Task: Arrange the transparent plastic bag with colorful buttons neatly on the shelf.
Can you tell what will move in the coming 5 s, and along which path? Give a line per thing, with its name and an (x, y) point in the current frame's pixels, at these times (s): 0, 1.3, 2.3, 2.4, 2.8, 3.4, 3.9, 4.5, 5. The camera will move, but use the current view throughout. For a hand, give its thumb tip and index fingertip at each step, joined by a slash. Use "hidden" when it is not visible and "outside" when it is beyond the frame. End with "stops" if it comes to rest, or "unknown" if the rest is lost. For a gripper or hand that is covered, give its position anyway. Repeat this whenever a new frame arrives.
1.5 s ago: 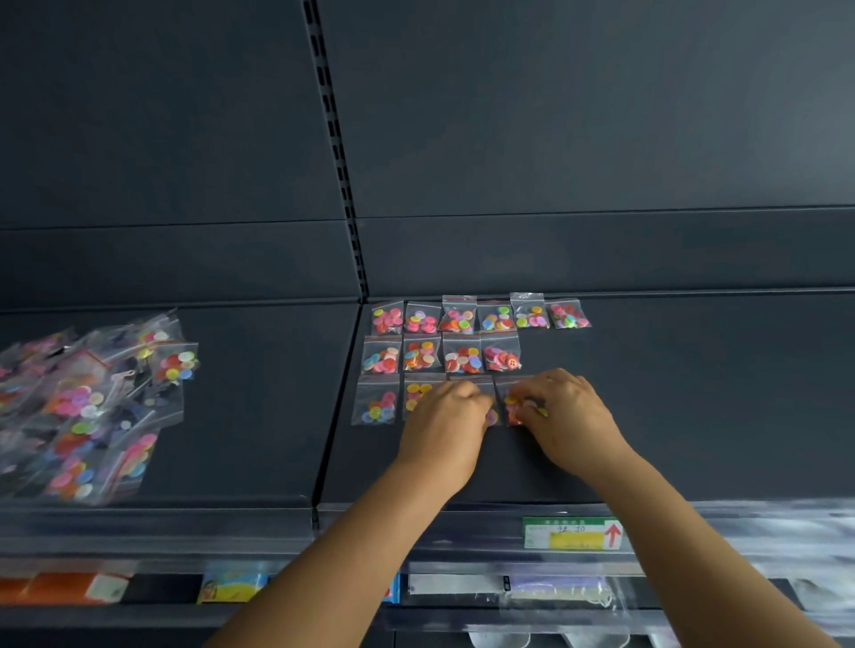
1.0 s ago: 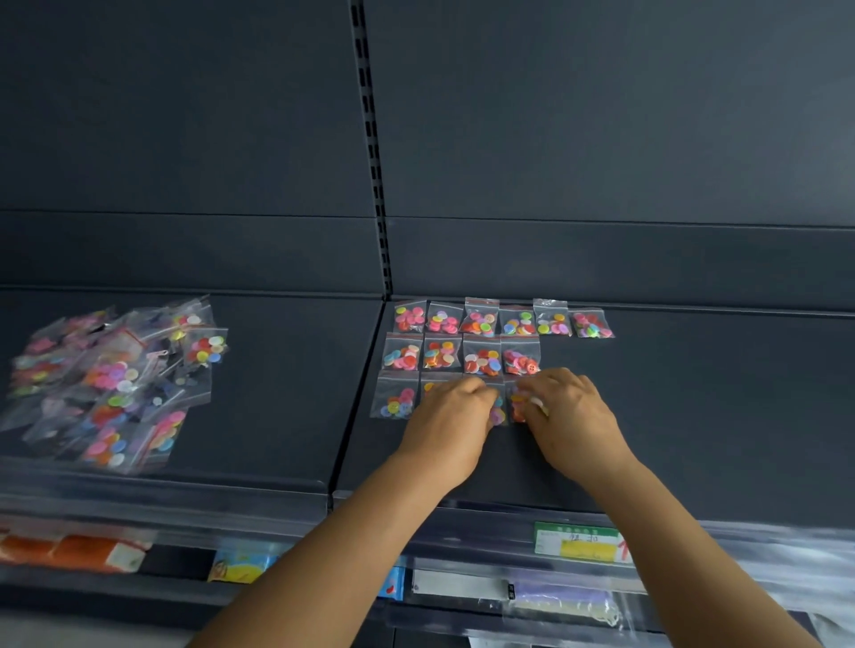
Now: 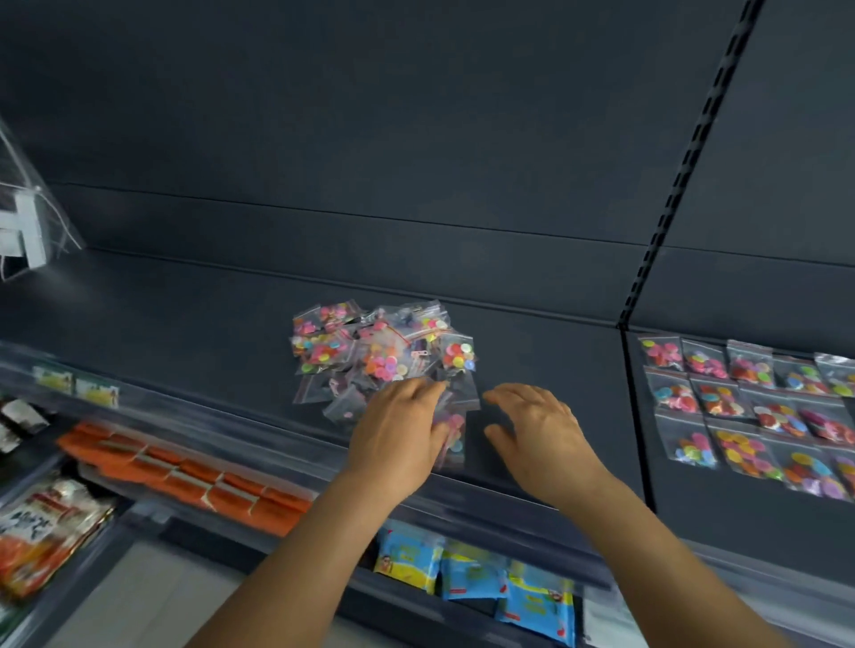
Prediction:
clear bag of blue, orange and pink buttons: hidden (430, 396) (708, 492) (715, 501) (717, 509) (700, 503) stops
clear bag of pink and purple buttons: (453, 434) (471, 423) (768, 501) (768, 514) (758, 517) (761, 520) stops
clear bag of pink, white and orange buttons: (385, 358) (385, 358) (385, 358) (385, 358) (385, 358) (385, 358) (385, 358) (386, 341) (387, 339)
left hand: (449, 412)/(444, 368) (416, 388)/(424, 392) (690, 465)/(688, 462) (692, 472)/(689, 460) (721, 483)/(708, 435) (705, 476)/(686, 426) (495, 399)/(480, 348) (399, 363)/(393, 340) (391, 357)/(370, 308)
right hand: (486, 421)/(482, 384) (474, 417)/(474, 414) (780, 481)/(806, 502) (771, 494)/(797, 510) (767, 513)/(764, 480) (718, 485)/(711, 428) (507, 405)/(509, 355) (446, 370)/(445, 357) (451, 356)/(458, 334)

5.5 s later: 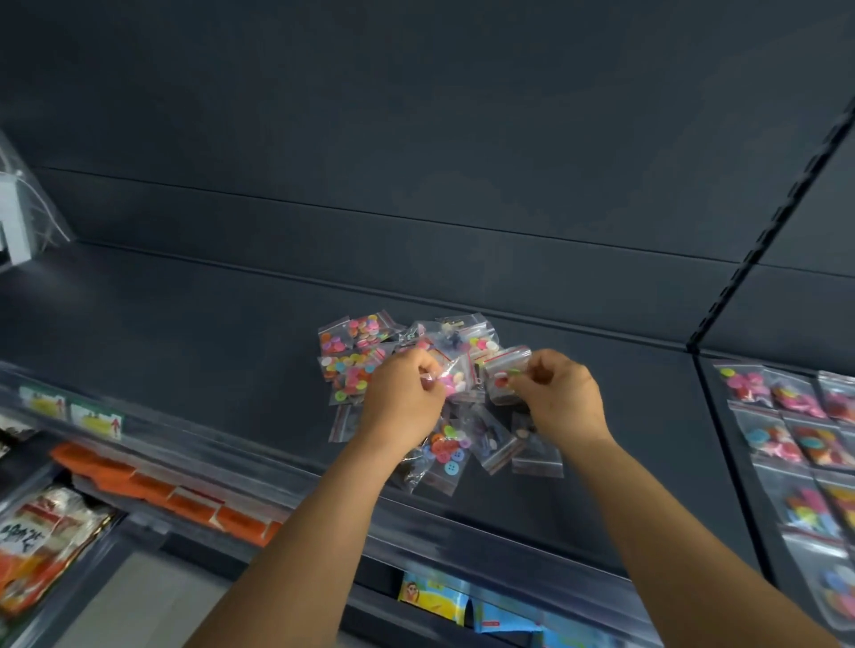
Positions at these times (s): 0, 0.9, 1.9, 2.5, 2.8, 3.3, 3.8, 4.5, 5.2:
clear bag of pink, white and orange buttons: (452, 373) (814, 465) outside outside outside outside stops
clear bag of yellow, red and white buttons: (506, 377) outside outside outside outside outside stops
clear bag of yellow, white and red buttons: hidden hidden hidden hidden hidden hidden (477, 341) (477, 341) (486, 357)
left hand: (437, 380)/(441, 375) (810, 458)/(827, 463) outside outside outside outside (639, 456)/(614, 394) (449, 398)/(444, 368) (444, 393)/(442, 375)
right hand: (507, 375)/(522, 385) outside outside outside outside outside (662, 453)/(654, 405) (465, 389)/(466, 341) (497, 373)/(501, 342)

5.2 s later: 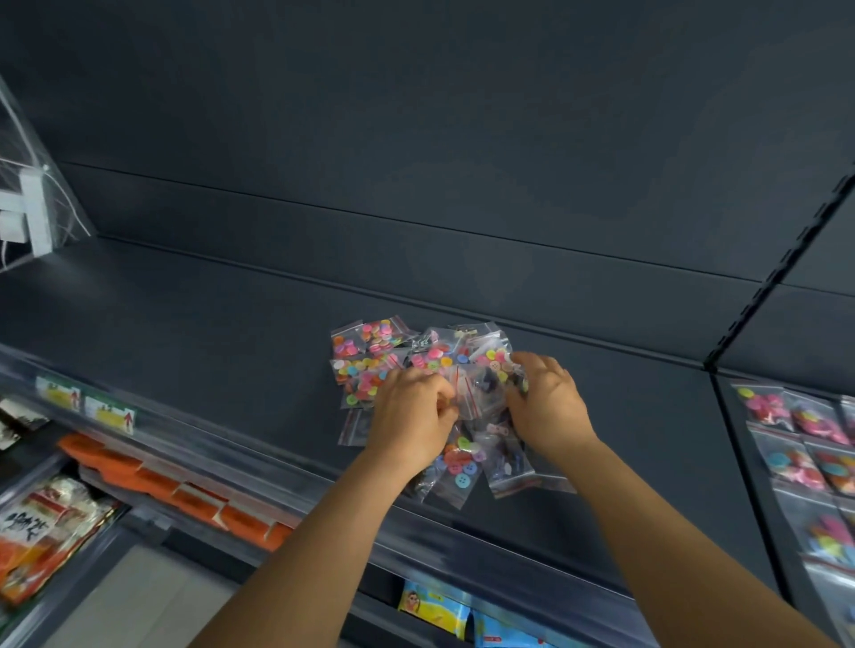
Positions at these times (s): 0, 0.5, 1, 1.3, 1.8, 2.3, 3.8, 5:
clear bag of orange buttons: (456, 393) (456, 390) (493, 373) (600, 402) outside outside hidden hidden
clear bag of yellow, white and red buttons: (498, 366) (494, 357) (545, 356) (639, 392) outside outside outside outside
left hand: (456, 401)/(454, 383) (462, 399)/(451, 392) (492, 358)/(494, 358) (599, 386)/(609, 384) outside outside outside (390, 381)/(392, 354)
right hand: (510, 383)/(515, 352) (494, 353)/(503, 340) (560, 354)/(552, 331) (655, 393)/(670, 333) outside outside outside (446, 374)/(439, 343)

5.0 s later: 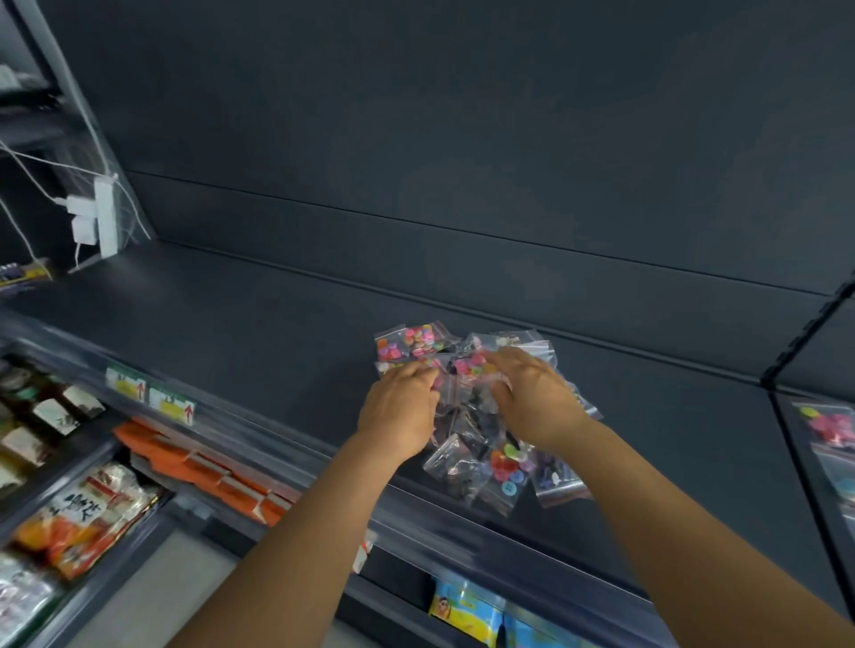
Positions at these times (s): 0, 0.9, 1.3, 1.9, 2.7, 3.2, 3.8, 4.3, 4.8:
clear bag of red, pink and blue buttons: (434, 381) (440, 371) (441, 378) (496, 359) outside outside outside outside hidden
clear bag of red, blue and orange buttons: (473, 366) (477, 361) (481, 370) (534, 346) outside outside outside outside outside
left hand: (436, 385)/(437, 359) (434, 364)/(436, 365) (433, 368)/(435, 371) (487, 345)/(489, 345) outside outside outside outside outside
right hand: (492, 380)/(484, 349) (475, 361)/(493, 351) (484, 378)/(490, 369) (546, 350)/(540, 356) outside outside outside outside outside

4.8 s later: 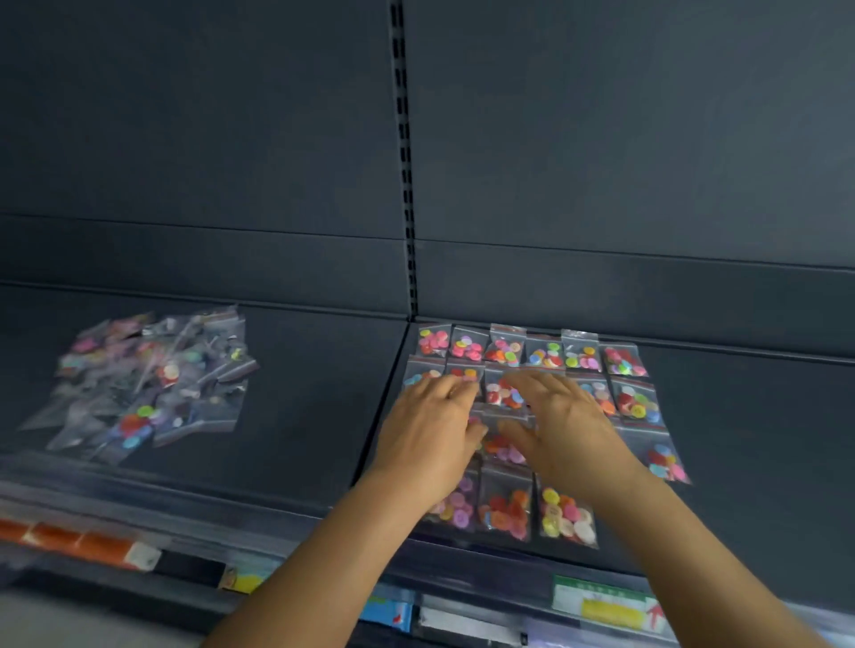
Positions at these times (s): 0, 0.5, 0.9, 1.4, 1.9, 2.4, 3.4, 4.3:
clear bag of pink, purple and orange buttons: (90, 340) (90, 340) (90, 340) (88, 333) (115, 338) (111, 303) (412, 351) (638, 512)
clear bag of pink, orange and green buttons: hidden (155, 352) (155, 352) (155, 352) (154, 350) (151, 320) (461, 364) (671, 522)
left hand: (488, 412)/(481, 364) (217, 387)/(217, 343) (87, 383)/(92, 348) (79, 350)/(80, 330) (95, 342)/(81, 328) (94, 310)/(86, 302) (430, 358)/(428, 369) (640, 498)/(630, 441)
right hand: (494, 417)/(499, 364) (220, 388)/(238, 344) (125, 378)/(135, 349) (139, 350)/(151, 328) (161, 336)/(161, 342) (157, 299)/(138, 293) (445, 359)/(441, 359) (669, 500)/(674, 479)

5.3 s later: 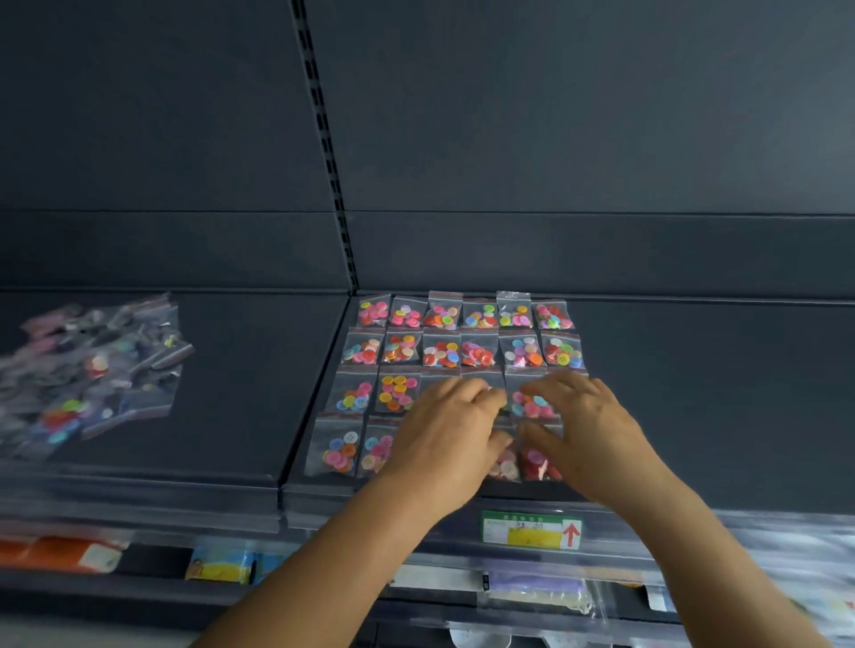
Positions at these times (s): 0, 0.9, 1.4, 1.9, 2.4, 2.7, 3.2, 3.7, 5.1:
clear bag of pink, orange and blue buttons: hidden (50, 350) (50, 350) (50, 350) (50, 331) (21, 279) (177, 281) (420, 306) (602, 324)
clear bag of pink and red buttons: (51, 322) (51, 322) (51, 322) (51, 322) (61, 311) (44, 282) (186, 267) (453, 318) (636, 324)
left hand: (514, 424)/(509, 372) (52, 384)/(55, 340) outside outside (37, 316)/(38, 318) (33, 290)/(2, 283) (185, 288)/(192, 287) (441, 328)/(430, 310) (598, 325)/(609, 307)
right hand: (517, 419)/(516, 376) (65, 381)/(85, 339) (14, 363)/(21, 334) (29, 322)/(61, 294) (55, 319)/(74, 296) (46, 277)/(32, 272) (186, 276)/(175, 272) (440, 309)/(436, 306) (643, 325)/(627, 316)

